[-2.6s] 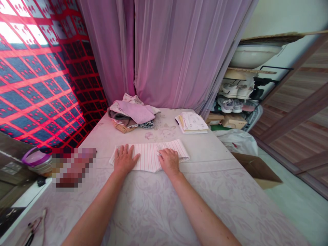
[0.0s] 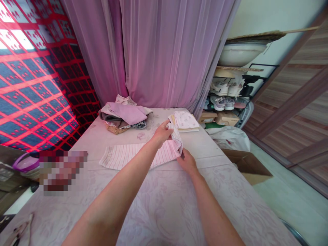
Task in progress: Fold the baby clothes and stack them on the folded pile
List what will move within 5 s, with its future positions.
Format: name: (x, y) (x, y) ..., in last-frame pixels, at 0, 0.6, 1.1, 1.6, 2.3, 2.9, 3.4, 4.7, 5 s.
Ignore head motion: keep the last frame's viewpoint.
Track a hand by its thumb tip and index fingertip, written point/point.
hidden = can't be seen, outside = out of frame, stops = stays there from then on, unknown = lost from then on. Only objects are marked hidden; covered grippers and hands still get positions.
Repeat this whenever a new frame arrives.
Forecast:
pink-striped white baby pants: (142, 154) (144, 155) (142, 157) (141, 157) (141, 156) (139, 154) (139, 154) (123, 156) (123, 156)
left hand: (174, 131)/(170, 120) (162, 135)/(160, 126) (146, 152)/(143, 144) (144, 154)/(144, 143) (154, 157)/(151, 148) (153, 163)/(153, 153) (156, 157)/(155, 153) (106, 150)/(108, 150) (106, 152)/(105, 150)
right hand: (180, 156)/(178, 148) (162, 132)/(162, 134) (167, 137)/(166, 135) (159, 153)/(159, 146) (164, 150)/(164, 144) (176, 155)/(178, 159) (173, 152)/(176, 156) (166, 156)/(164, 156) (154, 159)/(152, 157)

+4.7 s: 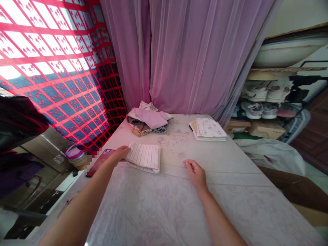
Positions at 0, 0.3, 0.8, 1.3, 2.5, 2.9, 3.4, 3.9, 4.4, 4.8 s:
pink-striped white baby pants: (144, 156) (144, 157) (150, 157) (170, 162) (172, 163) (171, 163) (170, 163) (175, 134) (175, 159) (177, 159)
left hand: (131, 149)/(132, 149) (130, 151)/(129, 148) (137, 155)/(135, 155) (159, 157)/(161, 151) (167, 163)/(164, 154) (164, 162)/(164, 156) (154, 160)/(155, 153) (148, 155)/(149, 149) (161, 163)/(163, 156) (178, 186)/(182, 173)
right hand: (187, 162)/(184, 162) (174, 163)/(172, 162) (162, 163)/(168, 150) (178, 155)/(175, 148) (190, 170)/(189, 168) (191, 170)/(189, 166) (178, 161)/(182, 165) (183, 132)/(182, 128) (183, 174)/(182, 172) (177, 151)/(173, 146)

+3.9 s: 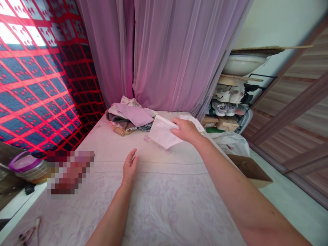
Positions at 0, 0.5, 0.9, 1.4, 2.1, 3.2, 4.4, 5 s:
pink-striped white baby pants: (165, 132) (165, 157) stops
left hand: (137, 155)/(137, 149) (151, 163)/(152, 155) (169, 183)/(171, 170) (162, 177)/(168, 166) (159, 174)/(158, 169) (154, 166)/(154, 160) stops
right hand: (173, 130)/(171, 126) (173, 171)/(172, 169) (166, 148)/(161, 144) (164, 150)/(161, 144) (170, 173)/(165, 167) (179, 165)/(178, 158) (178, 171)/(178, 162) (173, 164)/(171, 157)

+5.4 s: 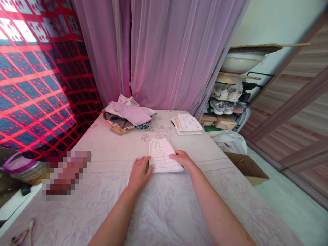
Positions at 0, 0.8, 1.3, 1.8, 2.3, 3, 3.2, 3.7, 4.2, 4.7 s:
pink-striped white baby pants: (164, 156) (169, 152) (169, 153) (167, 148) (154, 151) (153, 151) (153, 152) (159, 153) (167, 151) (166, 156)
left hand: (151, 166)/(151, 158) (142, 158)/(141, 152) (153, 164)/(152, 155) (155, 142)/(156, 139) (127, 146)/(128, 146) (126, 147)/(126, 144) (126, 147)/(126, 145) (124, 156)/(125, 146) (123, 149)/(124, 147) (116, 143)/(114, 145)
right hand: (170, 156)/(171, 158) (166, 166)/(165, 159) (183, 157)/(184, 159) (172, 143)/(170, 139) (164, 157)/(163, 155) (162, 159)/(161, 155) (166, 152)/(163, 150) (196, 148)/(193, 142) (210, 149)/(207, 144) (215, 144)/(215, 148)

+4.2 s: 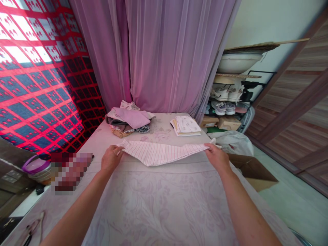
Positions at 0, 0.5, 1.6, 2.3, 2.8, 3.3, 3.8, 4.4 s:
pink-striped white baby pants: (164, 152) (161, 157) (161, 160) stops
left hand: (122, 151)/(124, 149) (115, 145)/(113, 147) (148, 161)/(149, 152) (165, 174)/(164, 162) (165, 174)/(165, 162) (165, 174)/(165, 163) (165, 174)/(165, 162) (152, 159)/(154, 155)
right hand: (206, 150)/(203, 145) (210, 145)/(211, 149) (207, 152)/(211, 147) (209, 157)/(210, 153) (213, 156)/(212, 154) (211, 157)/(213, 155) (209, 156)/(212, 157) (208, 153)/(207, 150)

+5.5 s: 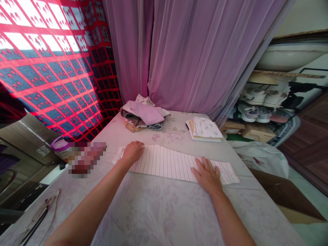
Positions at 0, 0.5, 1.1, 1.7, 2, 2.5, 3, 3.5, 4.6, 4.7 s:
left hand: (143, 148)/(144, 147) (155, 149)/(160, 149) (155, 149)/(156, 149) (156, 145)/(157, 143) (157, 144)/(156, 144) (155, 142)/(156, 141) (154, 161)/(154, 150) (154, 161)/(155, 152) (150, 160)/(152, 151) (149, 159)/(152, 151)

